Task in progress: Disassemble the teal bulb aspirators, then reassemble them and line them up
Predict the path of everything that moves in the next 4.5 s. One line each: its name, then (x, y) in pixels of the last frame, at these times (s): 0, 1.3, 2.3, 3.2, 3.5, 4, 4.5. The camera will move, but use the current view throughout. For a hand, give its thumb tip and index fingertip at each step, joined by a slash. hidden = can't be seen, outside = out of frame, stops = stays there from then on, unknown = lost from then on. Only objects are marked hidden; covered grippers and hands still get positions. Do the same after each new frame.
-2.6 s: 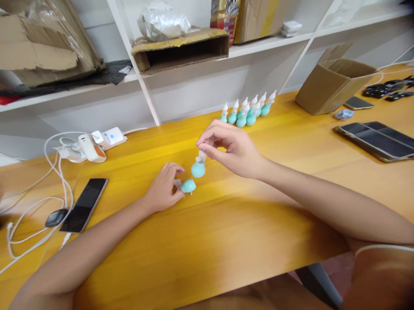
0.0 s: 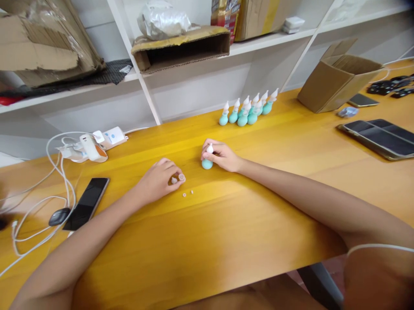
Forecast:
teal rubber bulb: (207, 163) (182, 211) (197, 193) (180, 217) (177, 222) (178, 221) (173, 214)
white nozzle tip: (210, 149) (200, 209) (213, 174) (203, 197) (195, 210) hidden hidden
clear plastic collar: hidden (191, 212) (205, 183) (189, 219) (186, 228) (184, 230) (180, 222)
left hand: (183, 180)/(180, 180) (195, 217)/(189, 210) (180, 201)/(182, 197) (186, 219)/(191, 214) (193, 223)/(188, 215) (191, 217)/(190, 215) (193, 214)/(191, 209)
right hand: (202, 156)/(203, 161) (191, 222)/(204, 216) (203, 174)/(209, 187) (199, 186)/(208, 203) (191, 204)/(198, 214) (190, 214)/(195, 218) (190, 210)/(197, 214)

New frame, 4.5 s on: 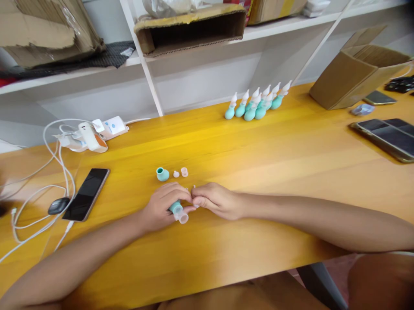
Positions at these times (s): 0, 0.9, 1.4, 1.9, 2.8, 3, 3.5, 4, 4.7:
teal rubber bulb: (175, 208) (181, 215) (178, 206) (178, 208) (178, 211) (188, 225) (188, 219) (181, 214) (168, 205)
white nozzle tip: hidden (194, 206) (197, 208) (197, 208) (198, 195) (201, 169) (177, 158) (176, 160) (174, 164)
clear plastic collar: (182, 216) (190, 224) (186, 211) (184, 217) (184, 224) (197, 232) (198, 223) (194, 219) (188, 202)
left hand: (195, 208)/(194, 203) (198, 220)/(190, 212) (197, 214)/(198, 208) (197, 214)/(199, 208) (196, 220)/(192, 215) (202, 230)/(193, 221) (200, 221)/(193, 213) (198, 214)/(188, 211) (188, 209)/(188, 196)
right hand: (193, 204)/(199, 208) (191, 221)/(194, 211) (196, 226)/(201, 212) (196, 224)/(201, 212) (196, 210)/(201, 201) (194, 179)/(203, 179) (181, 149)/(184, 153) (175, 155)/(179, 158) (175, 219)/(190, 195)

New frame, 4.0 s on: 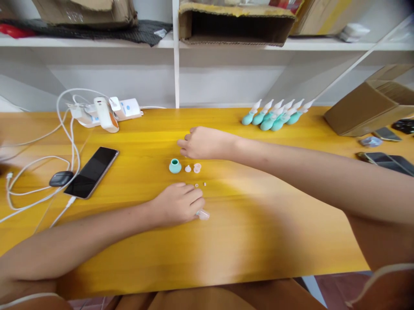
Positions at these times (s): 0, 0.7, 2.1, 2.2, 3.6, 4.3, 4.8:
teal rubber bulb: (196, 207) (192, 195) (177, 151) stops
clear plastic collar: (202, 214) (206, 197) (197, 157) (196, 157) (196, 155) hidden hidden
teal rubber bulb: (247, 119) (247, 119) (247, 119) (247, 119) (248, 117) (200, 186) (182, 178)
white nozzle tip: (257, 105) (257, 105) (257, 105) (257, 105) (259, 103) (220, 164) (205, 164)
clear plastic collar: (254, 111) (254, 111) (254, 111) (254, 111) (256, 108) (207, 174) (194, 170)
left hand: (207, 210)/(195, 206) (204, 203)/(205, 191) (174, 148)/(176, 148) (174, 148)/(176, 148) (163, 141)/(168, 144) (203, 184)/(203, 164) (200, 177)/(196, 178)
right hand: (191, 148)/(193, 152) (192, 211)/(205, 190) (187, 149)/(197, 158) (188, 148)/(196, 158) (262, 102)/(256, 100) (215, 154)/(211, 145) (198, 157)/(203, 157)

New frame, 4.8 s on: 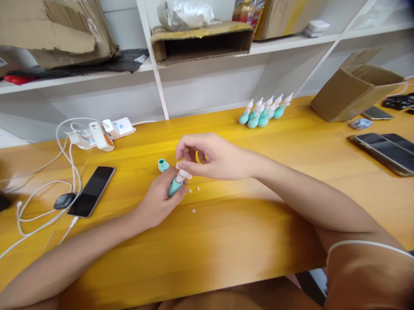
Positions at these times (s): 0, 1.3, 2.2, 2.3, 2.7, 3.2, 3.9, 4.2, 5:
teal rubber bulb: (175, 187) (185, 203) (165, 191) (164, 188) (163, 186) (161, 186) (176, 200) (178, 207) (159, 181)
white nozzle tip: (185, 172) (191, 164) (188, 173) (188, 174) (186, 178) (184, 181) (192, 160) (194, 154) (181, 155)
clear plastic collar: (180, 178) (192, 201) (173, 182) (169, 178) (162, 175) (161, 176) (189, 199) (187, 209) (174, 183)
left hand: (187, 184)/(185, 185) (189, 205)/(183, 203) (185, 187)/(177, 188) (185, 184)/(174, 184) (184, 183)/(175, 184) (185, 187)/(173, 187) (181, 200)/(182, 201) (173, 209)/(176, 209) (170, 182)/(169, 182)
right hand: (178, 167)/(184, 166) (182, 159)/(207, 162) (177, 161)/(197, 173) (174, 165)/(192, 178) (172, 168)/(190, 182) (169, 171)/(188, 185) (179, 158)/(205, 166) (187, 148)/(204, 153) (174, 148)/(185, 155)

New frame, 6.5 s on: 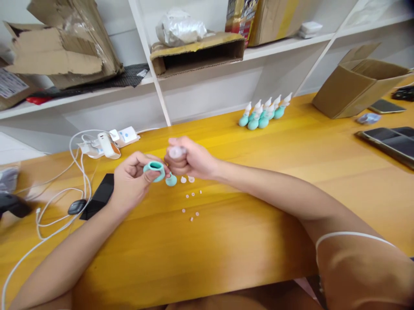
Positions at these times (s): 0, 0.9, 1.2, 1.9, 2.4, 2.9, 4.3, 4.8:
teal rubber bulb: (154, 171) (166, 159) stops
clear plastic collar: (177, 153) (186, 158) stops
teal rubber bulb: (243, 121) (243, 121) (243, 121) (243, 121) (241, 120) (177, 175) (170, 196) (171, 200)
white nozzle tip: (249, 107) (249, 107) (249, 107) (249, 107) (246, 107) (183, 154) hidden hidden
clear plastic collar: (246, 113) (246, 113) (246, 113) (246, 113) (245, 112) (181, 164) hidden hidden
left hand: (162, 170)/(152, 167) (165, 161)/(162, 157) (165, 161)/(161, 157) (158, 161)/(157, 156) (144, 158)/(142, 157) (173, 179)/(172, 160) (180, 199)/(178, 188) unknown
right hand: (159, 130)/(180, 156) (181, 158)/(191, 157) (183, 144)/(197, 147) unknown

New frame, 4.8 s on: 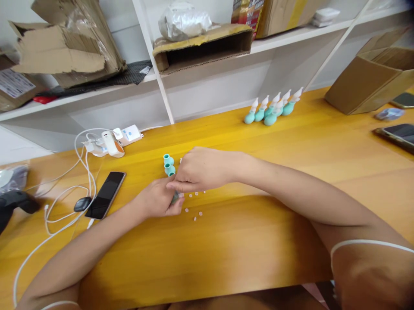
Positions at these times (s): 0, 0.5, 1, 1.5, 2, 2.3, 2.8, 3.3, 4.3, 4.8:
teal rubber bulb: (175, 200) (175, 204) (169, 198) (162, 189) (154, 180) (152, 176) (153, 181) (157, 178) (162, 173) (154, 164)
white nozzle tip: hidden hidden hidden hidden (178, 172) (176, 168) (177, 169) (178, 163) (179, 154) hidden
clear plastic collar: hidden (184, 198) (190, 204) (189, 203) (155, 170) (150, 168) (156, 173) (180, 205) (170, 161) (179, 132)
right hand: (169, 189)/(190, 188) (169, 182)/(200, 184) (181, 158)/(208, 163) (181, 161)/(205, 163) (159, 164)/(183, 176) (158, 161)/(185, 172) (160, 160)/(186, 170) (175, 147)/(182, 146) (157, 137)/(181, 155) (164, 118)/(179, 140)

